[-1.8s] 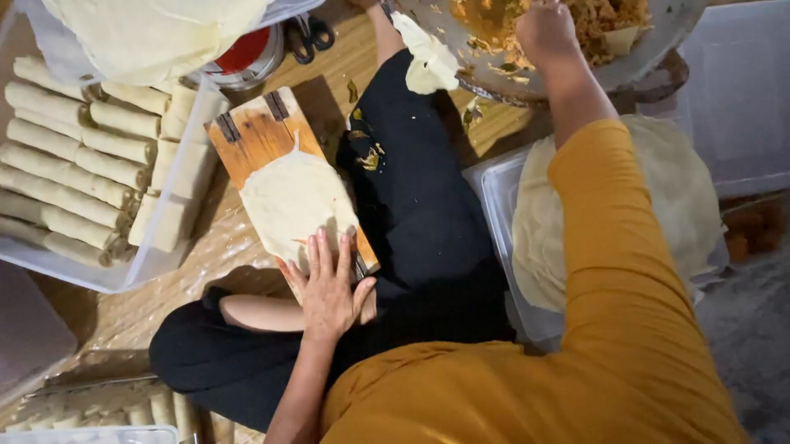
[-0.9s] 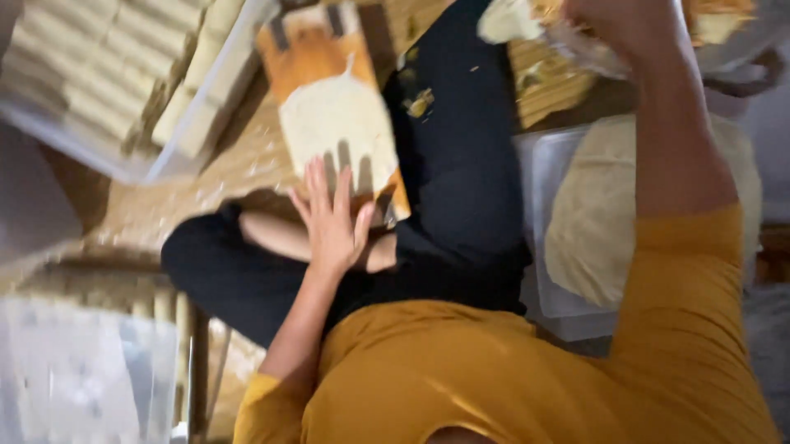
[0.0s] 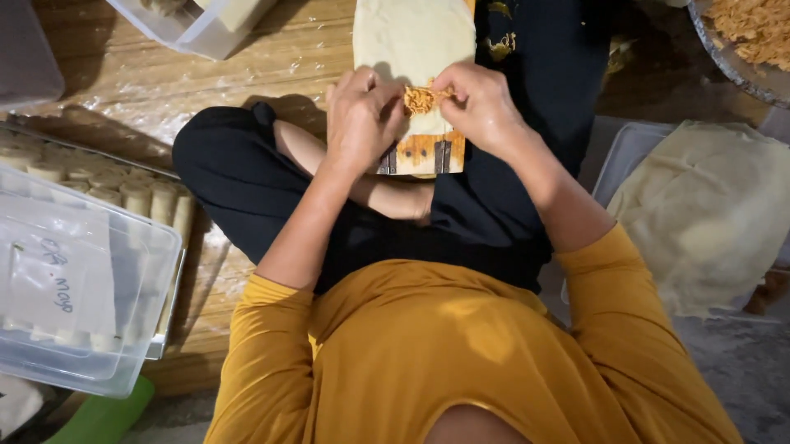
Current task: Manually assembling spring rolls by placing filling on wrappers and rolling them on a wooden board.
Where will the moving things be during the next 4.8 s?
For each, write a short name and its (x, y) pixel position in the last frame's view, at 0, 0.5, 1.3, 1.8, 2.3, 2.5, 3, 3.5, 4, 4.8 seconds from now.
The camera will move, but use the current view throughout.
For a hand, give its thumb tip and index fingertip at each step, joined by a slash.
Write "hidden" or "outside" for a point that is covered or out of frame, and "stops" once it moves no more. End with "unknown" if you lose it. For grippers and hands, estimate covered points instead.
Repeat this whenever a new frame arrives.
left hand: (398, 100)/(403, 82) (412, 103)/(415, 88) (409, 97)/(402, 95) (395, 98)/(392, 76) (409, 113)/(404, 93) (408, 116)/(405, 72) (413, 100)/(417, 91) (400, 98)/(405, 88) (423, 140)/(422, 133) (414, 123)/(417, 111)
right hand: (446, 98)/(440, 90) (447, 93)/(445, 91) (423, 97)/(426, 97) (446, 101)/(444, 82) (436, 115)/(429, 87) (456, 104)/(452, 75) (449, 96)/(446, 91) (435, 100)/(434, 99) (467, 93)/(448, 77) (442, 116)/(455, 120)

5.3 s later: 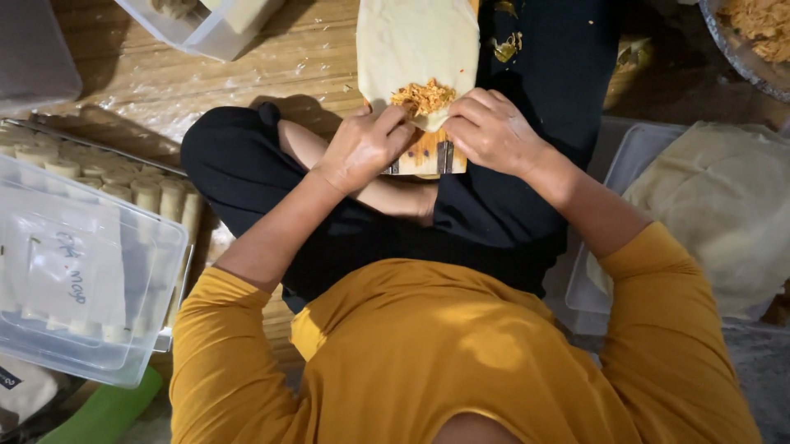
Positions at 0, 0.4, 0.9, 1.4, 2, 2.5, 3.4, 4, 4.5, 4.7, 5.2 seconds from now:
pale spring roll wrapper: (417, 59) (416, 58) (414, 52) (421, 45) (421, 43) (414, 48) (393, 50) (398, 57) (391, 51) (390, 54) (373, 51)
hinged wooden board: (418, 59) (418, 59) (418, 59) (418, 59) (418, 59) (418, 59) (402, 62) (408, 62) stops
left hand: (410, 125)/(407, 127) (407, 117)/(409, 122) (409, 105)/(412, 96) (405, 80)/(401, 80) (452, 144)/(443, 84) (452, 142)/(436, 84) (428, 130)/(424, 82) (422, 131)/(421, 91) (426, 127)/(413, 76) (388, 112)/(344, 72) (351, 104)/(348, 101)
right hand: (445, 123)/(451, 127) (447, 113)/(443, 112) (446, 104)/(444, 97) (449, 88)/(456, 77) (456, 83)/(451, 75) (466, 90)/(474, 57) (435, 152)/(456, 110) (442, 151)/(462, 111) (444, 121)/(443, 98) (404, 114)/(399, 104) (362, 107)/(364, 110)

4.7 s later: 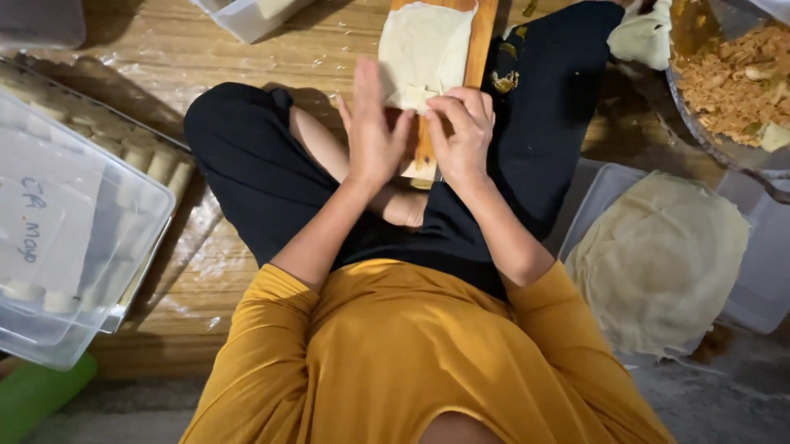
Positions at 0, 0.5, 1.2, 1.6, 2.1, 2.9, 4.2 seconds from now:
pale spring roll wrapper: (425, 59) (409, 54) (406, 70) (405, 65) (407, 60) (439, 59) (438, 69)
left hand: (410, 114)/(376, 68) (378, 99)/(375, 96) (403, 119)/(400, 103) (414, 117)/(402, 84) (425, 118)/(406, 80) (411, 119)/(404, 84) (416, 104)/(415, 104)
right hand: (431, 115)/(429, 105) (390, 104)/(392, 106) (409, 56)/(420, 23) (407, 61)/(417, 28) (418, 14)/(418, 22) (454, 126)/(457, 106) (454, 113)/(448, 104)

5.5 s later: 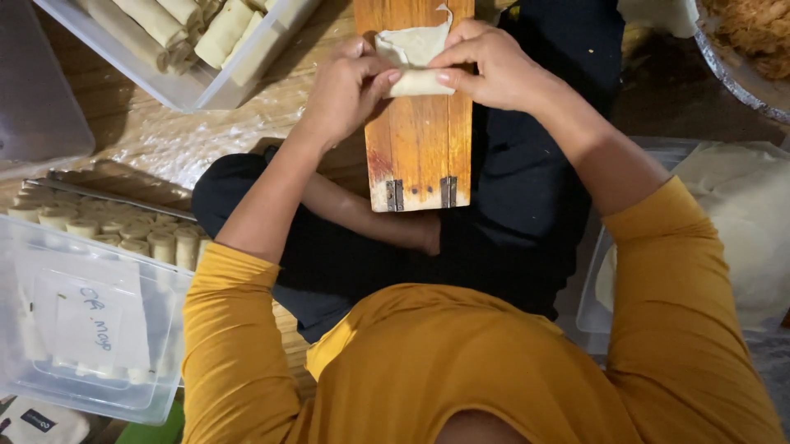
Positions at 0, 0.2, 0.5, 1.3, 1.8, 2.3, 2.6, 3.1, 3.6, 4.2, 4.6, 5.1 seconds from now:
pale spring roll wrapper: (416, 67) (418, 66) (418, 63) (422, 44) (416, 32) (411, 19) (409, 84) (402, 98) (407, 98) (395, 113) (387, 106) (379, 74)
left hand: (395, 76)/(395, 69) (396, 67)/(403, 54) (402, 95)/(406, 58) (416, 61)/(405, 23) (406, 23)/(398, 5) (399, 48)/outside (397, 72)/(381, 54) (397, 117)/(391, 47) (370, 61)/(356, 26) (393, 167)/(366, 150) (386, 152)/(358, 124) (370, 125)/(354, 115)
right hand: (447, 79)/(436, 63) (445, 64)/(439, 58) (439, 91)/(432, 60) (444, 25)/(429, 30) (429, 23)/(423, 20) (419, 40)/(421, 8) (424, 76)/(446, 58) (405, 132)/(406, 68) (419, 102)/(397, 89) (409, 108)/(384, 96) (388, 117)/(380, 93) (374, 116)/(366, 80)

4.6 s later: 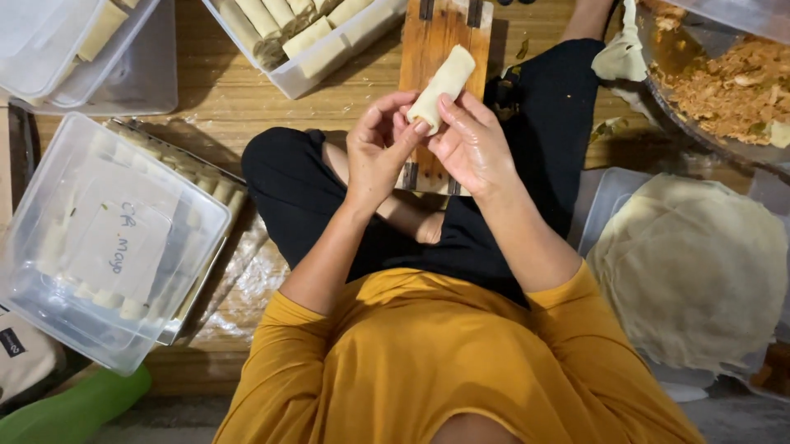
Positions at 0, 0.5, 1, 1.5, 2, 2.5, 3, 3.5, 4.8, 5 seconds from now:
pale spring roll wrapper: (442, 90) (440, 62) (431, 72) (394, 114) (397, 114) (402, 115) (410, 117) (404, 114) hidden hidden
left hand: (435, 127)/(416, 100) (424, 105)/(413, 94) (395, 114)/(389, 88) (384, 108)/(389, 92) (386, 108)/(393, 97) (405, 122)/(397, 92) (391, 113)/(404, 90) (399, 119)/(396, 111) outside outside
right hand: (441, 99)/(435, 83) (430, 95)/(427, 68) (425, 94)/(418, 67) (404, 150)/(416, 105) (405, 154)/(425, 101) (409, 162)/(442, 100) (429, 137)/(433, 115) (413, 139)/(428, 112) (418, 111)/(418, 83) (418, 109)/(417, 84)

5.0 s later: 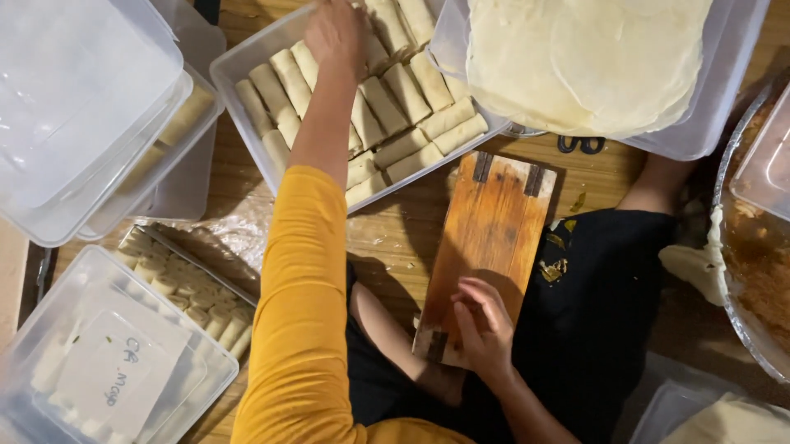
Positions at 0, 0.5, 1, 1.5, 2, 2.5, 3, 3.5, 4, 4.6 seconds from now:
pale spring roll wrapper: hidden hidden (358, 30) (452, 332) (453, 341) (443, 337) (384, 275) (432, 348) (444, 413) (441, 371)
left hand: (356, 12)/(345, 23) (364, 13)/(359, 7) (365, 38)/(352, 29) (433, 311)/(435, 291) (444, 343)/(438, 319) (439, 340)/(430, 313) (384, 274)/(375, 268) (442, 354)/(427, 311) (460, 443)/(452, 362) (426, 367)/(415, 289)
right hand: (457, 310)/(458, 288) (458, 306)/(459, 285) (466, 316)/(469, 295) (445, 363)/(481, 328) (450, 380)/(476, 352) (480, 354)/(477, 350) (485, 352)/(483, 350) (513, 346)/(522, 318) (439, 429)/(444, 400) (431, 389)/(436, 358)

